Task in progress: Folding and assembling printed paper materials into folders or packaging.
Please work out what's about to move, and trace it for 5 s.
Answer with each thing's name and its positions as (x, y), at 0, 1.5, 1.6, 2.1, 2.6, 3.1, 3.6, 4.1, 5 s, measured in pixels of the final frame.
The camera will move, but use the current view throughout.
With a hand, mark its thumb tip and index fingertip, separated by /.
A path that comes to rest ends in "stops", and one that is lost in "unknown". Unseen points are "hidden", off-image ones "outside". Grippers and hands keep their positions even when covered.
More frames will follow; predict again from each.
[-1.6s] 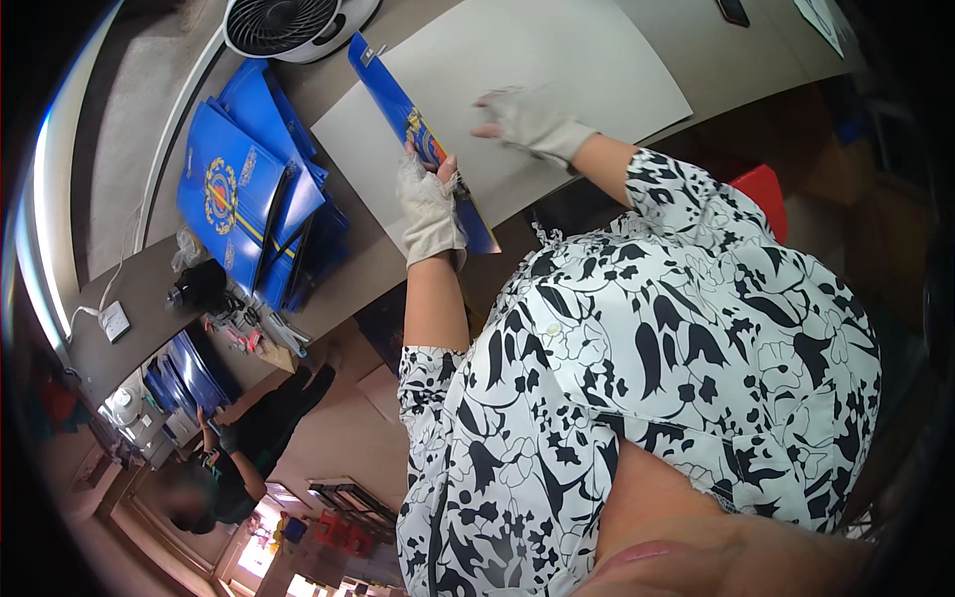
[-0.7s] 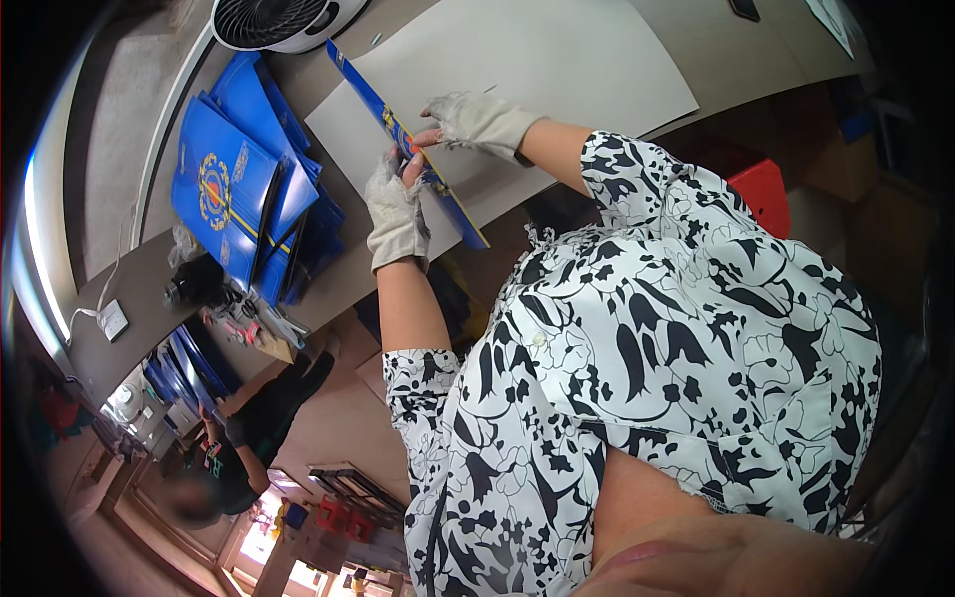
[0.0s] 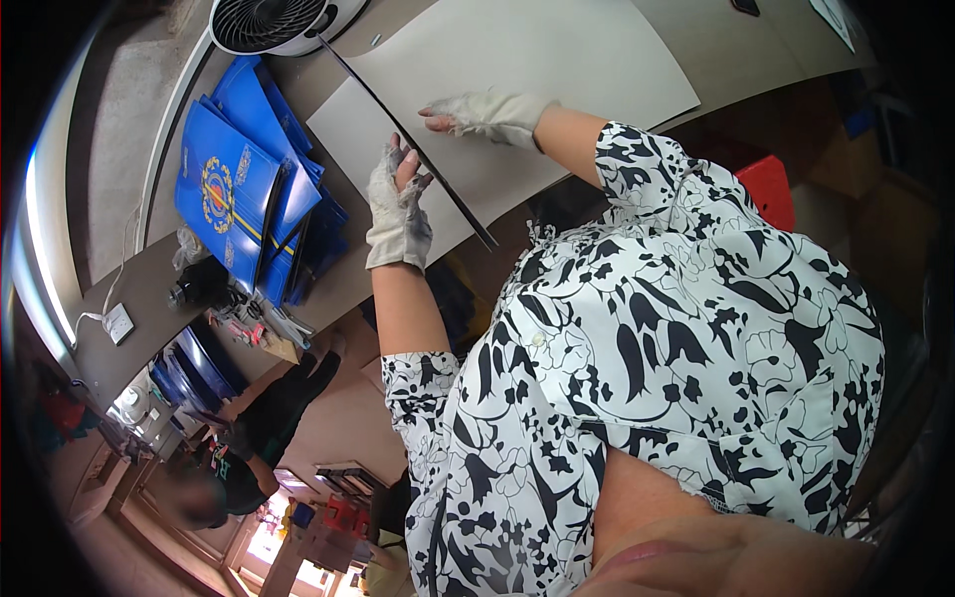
blue printed folder sheet with white inside: (492, 90) (510, 100) (506, 94) (465, 110) (445, 116) (456, 108) (450, 106) (410, 133) (451, 102)
left hand: (407, 145)/(403, 131) (388, 155)/(410, 132) (419, 150)/(408, 119) (443, 164)/(408, 134) (416, 170)/(382, 145) (472, 215)/(437, 180) (458, 198)/(421, 167) (327, 160)/(294, 152) unknown
right hand: (420, 128)/(425, 118) (436, 141)/(445, 129) (440, 138)/(447, 123) (452, 142)/(456, 120) (424, 162)/(436, 152) (426, 153)/(440, 147) (436, 148)/(451, 151) (403, 175)/(419, 180) (440, 138)/(455, 152)

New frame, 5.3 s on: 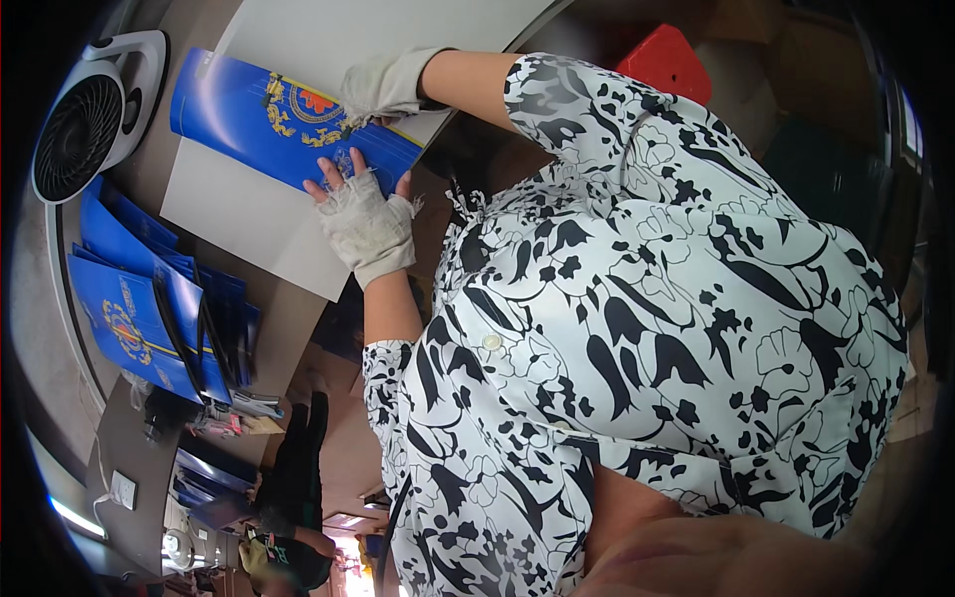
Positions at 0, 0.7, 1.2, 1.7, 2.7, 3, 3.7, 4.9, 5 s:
blue printed folder sheet with white inside: (355, 67) (353, 69) (352, 61) (350, 64) (356, 63) (349, 72) (378, 65) (333, 159) (328, 153)
left hand: (405, 178)/(353, 151) (406, 178)/(354, 151) (406, 177)/(356, 147) (403, 172)/(351, 144) (404, 174)/(354, 146) (399, 181)/(348, 154) (324, 195)/(280, 198) (147, 239)/(140, 269) (145, 239)/(141, 263)
right hand: (349, 118)/(369, 125) (356, 121)/(371, 122) (360, 142)/(336, 106) (347, 91)/(354, 82) (339, 107)/(360, 117) (345, 122)/(346, 100) (374, 144)/(357, 101) (370, 237)/(338, 200) (368, 233)/(335, 197)

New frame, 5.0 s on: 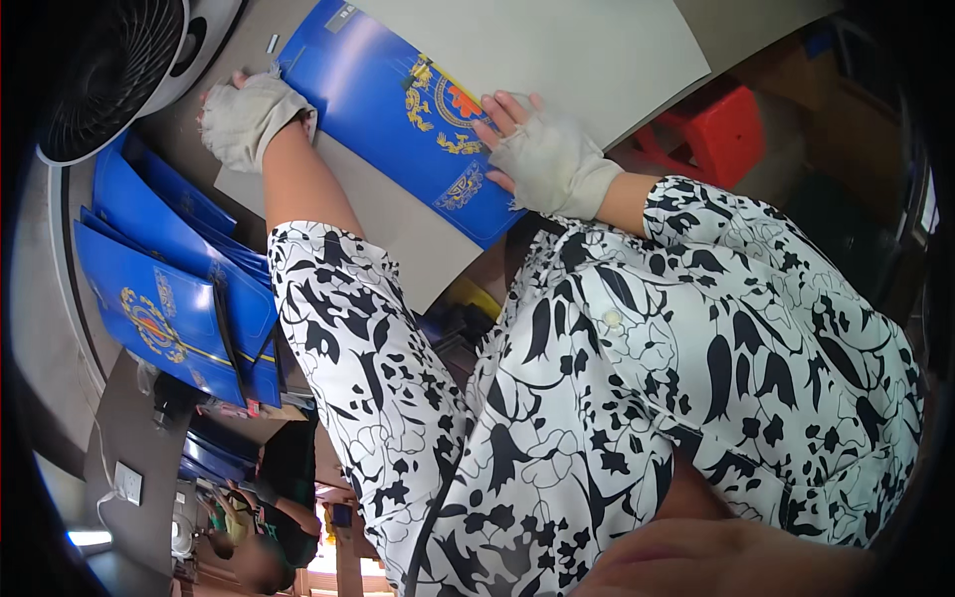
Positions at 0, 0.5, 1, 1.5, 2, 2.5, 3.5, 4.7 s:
blue printed folder sheet with white inside: (495, 78) (521, 84) (487, 102) (515, 60) (497, 51) (474, 87) (445, 112) (442, 109)
left hand: (248, 69)/(226, 96) (435, 177)/(382, 177) (267, 108)/(193, 147) (502, 224)/(461, 202) (402, 119)/(335, 131) (410, 159)/(370, 142) (423, 158)/(390, 136) (422, 147)/(386, 125)
right hand: (494, 172)/(480, 122) (516, 177)/(504, 125) (485, 200)/(470, 146) (533, 132)/(522, 78) (651, 8)/(668, 0) (632, 33)/(630, 18) (465, 133)/(460, 57) (468, 133)/(456, 57)

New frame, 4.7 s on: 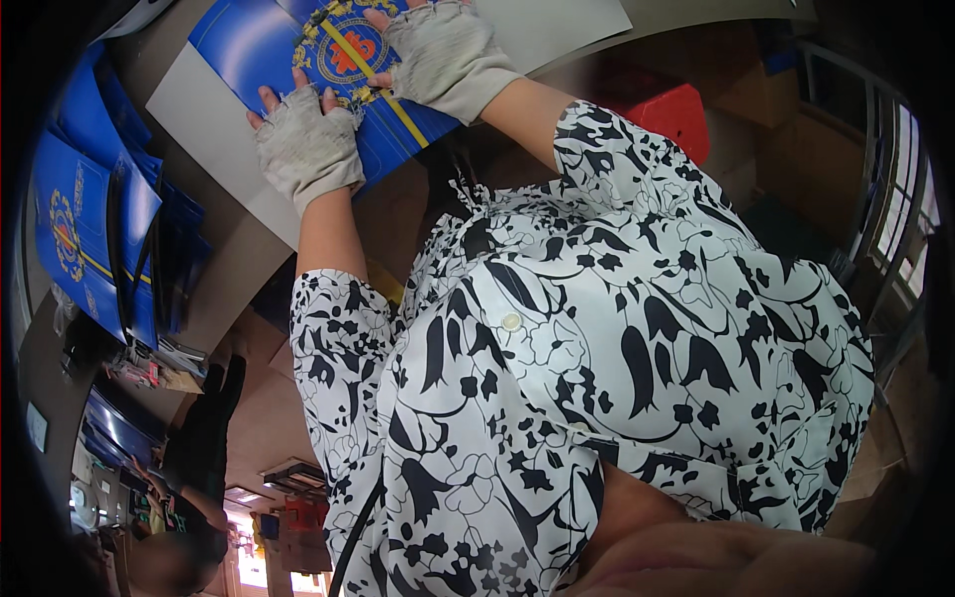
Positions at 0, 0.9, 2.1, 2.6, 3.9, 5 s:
blue printed folder sheet with white inside: (354, 52) (352, 48) (371, 63) (393, 56) (348, 48) (345, 56)
left hand: (328, 93)/(296, 70) (329, 86)/(295, 64) (429, 136)/(403, 95) (453, 137)/(426, 93) (367, 121)/(363, 80) (384, 138)/(355, 95)

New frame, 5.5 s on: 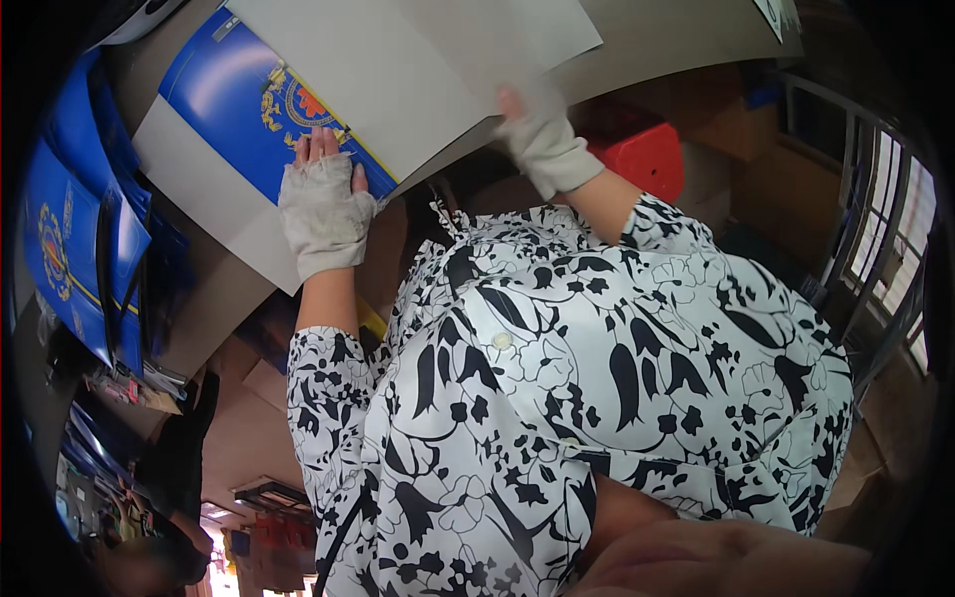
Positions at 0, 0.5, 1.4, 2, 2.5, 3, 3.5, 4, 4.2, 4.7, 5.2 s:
blue printed folder sheet with white inside: (358, 82) (360, 93) (344, 101) (338, 77) (339, 79) (347, 73) (344, 74) (337, 77) (344, 74) (341, 74) (370, 74)
left hand: (350, 170)/(325, 127) (340, 179)/(322, 139) (351, 174)/(331, 132) (337, 138)/(309, 104) (347, 122)/(313, 89) (354, 115)/(317, 75) (350, 116)/(315, 78) (344, 118)/(308, 79) (348, 115)/(320, 71) (367, 153)/(363, 117) (416, 170)/(403, 132)
right hand: (488, 93)/(500, 56) (491, 113)/(494, 104) (471, 134)/(462, 100) (465, 129)/(414, 108) (464, 148)/(421, 111) (405, 175)/(384, 139) (403, 176)/(384, 149) (400, 176)/(380, 151) (405, 177)/(385, 151) (408, 170)/(384, 144) (438, 163)/(413, 129)

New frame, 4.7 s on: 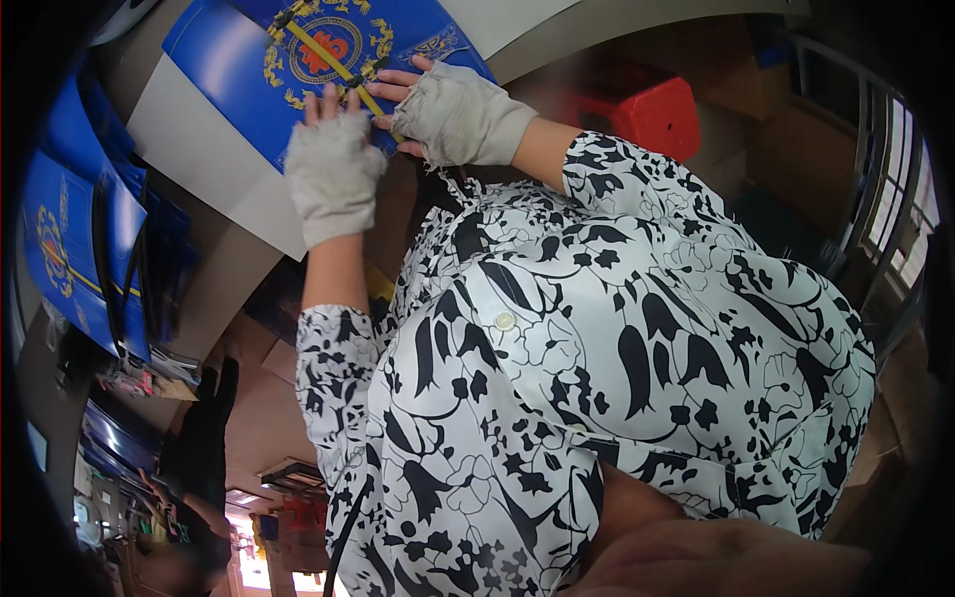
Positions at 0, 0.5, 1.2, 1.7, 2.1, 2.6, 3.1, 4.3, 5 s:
blue printed folder sheet with white inside: (324, 52) (355, 48) (381, 21) (363, 48) (393, 71) (370, 70) (383, 66) (386, 49) (376, 45)
left hand: (361, 130)/(352, 93) (414, 142)/(397, 104) (432, 127)/(419, 86) (419, 143)/(405, 109) (439, 185)/(420, 141) (418, 193)/(405, 148) (428, 190)/(415, 148) stops
right hand: (405, 143)/(378, 118) (436, 133)/(407, 100) (428, 22)/outside (444, 104)/(421, 61) (426, 40)/(383, 10) (471, 129)/(469, 69) (433, 19)/outside outside (448, 6)/outside

